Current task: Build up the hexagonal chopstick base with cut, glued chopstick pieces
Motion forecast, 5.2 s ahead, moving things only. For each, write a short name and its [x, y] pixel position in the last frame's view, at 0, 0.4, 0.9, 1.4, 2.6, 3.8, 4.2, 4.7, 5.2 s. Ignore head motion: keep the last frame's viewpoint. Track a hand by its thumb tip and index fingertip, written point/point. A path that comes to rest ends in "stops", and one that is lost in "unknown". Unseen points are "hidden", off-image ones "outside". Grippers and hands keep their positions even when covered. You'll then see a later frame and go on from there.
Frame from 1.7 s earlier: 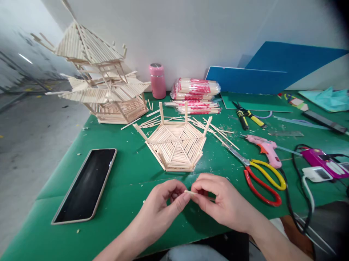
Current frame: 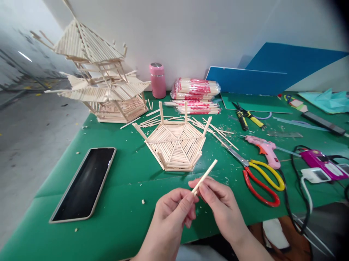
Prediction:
long wooden chopstick piece: [204, 177] [206, 179] [206, 182] [206, 179] [207, 179] [204, 178] [204, 179] [206, 184] [205, 181]
short wooden chopstick piece: [195, 193] [196, 196] [194, 198] hidden hidden [194, 198] [195, 200] [196, 202] [175, 188]
left hand: [196, 194]/[198, 205] [195, 194]/[197, 208] [192, 190]/[197, 208] [198, 196]/[200, 206] [198, 196]/[200, 211] [195, 195]/[199, 211] [199, 198]/[199, 212] [199, 204]/[200, 217] [174, 190]/[173, 195]
right hand: [200, 187]/[191, 189] [200, 190]/[192, 196] [198, 192]/[194, 195] [197, 195]/[192, 196] [197, 193]/[194, 199] [197, 191]/[197, 200] [195, 192]/[197, 204] [200, 187]/[197, 195] [202, 186]/[198, 190]

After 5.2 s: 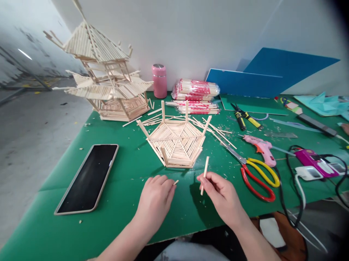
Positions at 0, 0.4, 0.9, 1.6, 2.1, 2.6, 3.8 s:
long wooden chopstick piece: [204, 175] [190, 178] [190, 191] [184, 197] [186, 208] [185, 207] [190, 199]
short wooden chopstick piece: [176, 183] [170, 181] [179, 177] [186, 180] [191, 186] [193, 187] [206, 173]
left hand: [175, 184]/[174, 190] [166, 181]/[166, 186] [180, 183]/[182, 188] [187, 184]/[188, 193] [193, 189]/[194, 196] [197, 189]/[198, 194] [198, 189]/[200, 195]
right hand: [202, 179]/[198, 184] [196, 189]/[190, 195] [190, 196]/[188, 203] [181, 202]/[183, 213] [192, 188]/[187, 188] [195, 185]/[191, 188] [210, 172]/[203, 173]

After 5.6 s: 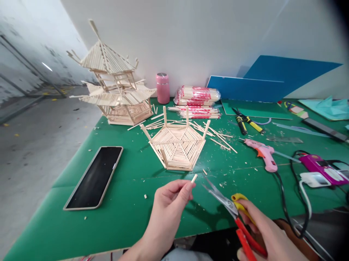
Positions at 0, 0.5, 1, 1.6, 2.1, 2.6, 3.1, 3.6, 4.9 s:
long wooden chopstick piece: [192, 183] [194, 190] [194, 191] [199, 197] [195, 193] [194, 195] [194, 195] [196, 197] [195, 194]
scissors with red and yellow handles: [234, 211] [218, 209] [216, 210] [219, 222] [215, 217] [214, 217] [214, 216] [215, 220] [215, 215]
left hand: [193, 184]/[196, 190] [195, 192]/[199, 198] [192, 194]/[198, 200] [194, 200]/[193, 220] [190, 197]/[194, 212] [186, 201]/[195, 205] [188, 201]/[196, 207] [188, 201]/[195, 214] [190, 199]/[197, 209]
right hand: [241, 242]/[238, 202] [229, 241]/[225, 200] [223, 241]/[221, 206] [226, 252]/[217, 218] [220, 249]/[213, 211] [218, 250]/[218, 210] [216, 247]/[218, 207] [221, 247]/[217, 212] [222, 243]/[213, 212]

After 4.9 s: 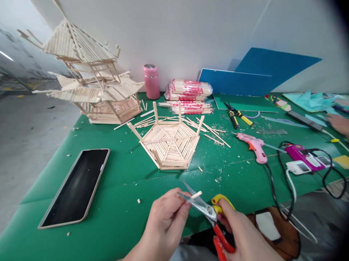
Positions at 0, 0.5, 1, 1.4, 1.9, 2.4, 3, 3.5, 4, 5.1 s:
long wooden chopstick piece: [193, 196] [192, 196] [192, 196] [192, 198] [191, 202] [173, 184] [189, 187] [193, 189] [183, 186] hidden
scissors with red and yellow handles: [213, 214] [212, 212] [211, 213] [212, 216] [213, 217] [217, 205] [219, 205] [214, 204] [236, 186] [234, 169]
left hand: [188, 202]/[195, 212] [189, 200]/[197, 213] [190, 201]/[196, 214] [194, 202]/[197, 214] [196, 204]/[200, 217] [173, 190]/[179, 198] [191, 190]/[193, 199] [194, 194]/[199, 200] [186, 188]/[190, 193] unknown
right hand: [221, 241]/[211, 210] [215, 240]/[208, 205] [216, 241]/[210, 209] [217, 244]/[208, 213] [221, 244]/[212, 212] [224, 236]/[218, 204] [223, 230]/[221, 204] [217, 230]/[217, 200] [242, 195]/[241, 179] unknown

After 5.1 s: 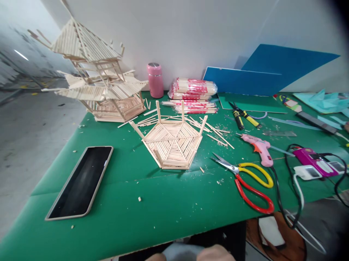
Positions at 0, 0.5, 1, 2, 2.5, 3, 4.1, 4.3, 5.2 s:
long wooden chopstick piece: hidden hidden [168, 223] [174, 185] [179, 182] [183, 186] [184, 187] [185, 186] [185, 193]
small wooden chopstick tip: hidden hidden hidden [190, 178] [192, 179] [185, 183] [187, 185] [188, 185] [187, 190]

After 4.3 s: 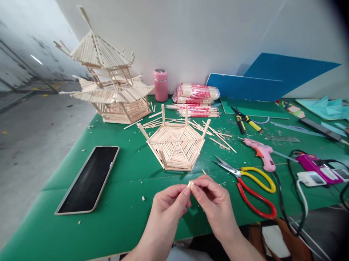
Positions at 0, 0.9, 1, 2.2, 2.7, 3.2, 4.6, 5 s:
long wooden chopstick piece: [189, 186] [188, 193] [188, 193] [187, 189] [191, 194] [191, 198] [199, 208] [202, 207]
scissors with red and yellow handles: [239, 174] [239, 174] [239, 174] [227, 206] [221, 209] [222, 209] [223, 188] [229, 165]
small wooden chopstick tip: [191, 185] [190, 190] [190, 190] [190, 188] [195, 193] [193, 197] [201, 202] [209, 186]
left hand: [191, 190]/[195, 197] [193, 196]/[195, 207] [192, 195]/[195, 204] [191, 192]/[193, 200] [190, 199]/[196, 207] [193, 200]/[195, 214] [206, 209]/[208, 218] [212, 190]/[213, 206]
right hand: [193, 188]/[191, 190] [192, 190]/[189, 197] [194, 191]/[190, 190] [244, 237]/[233, 199] [235, 235]/[227, 199] [233, 230]/[223, 207] [200, 205]/[212, 197] [207, 184]/[219, 179]

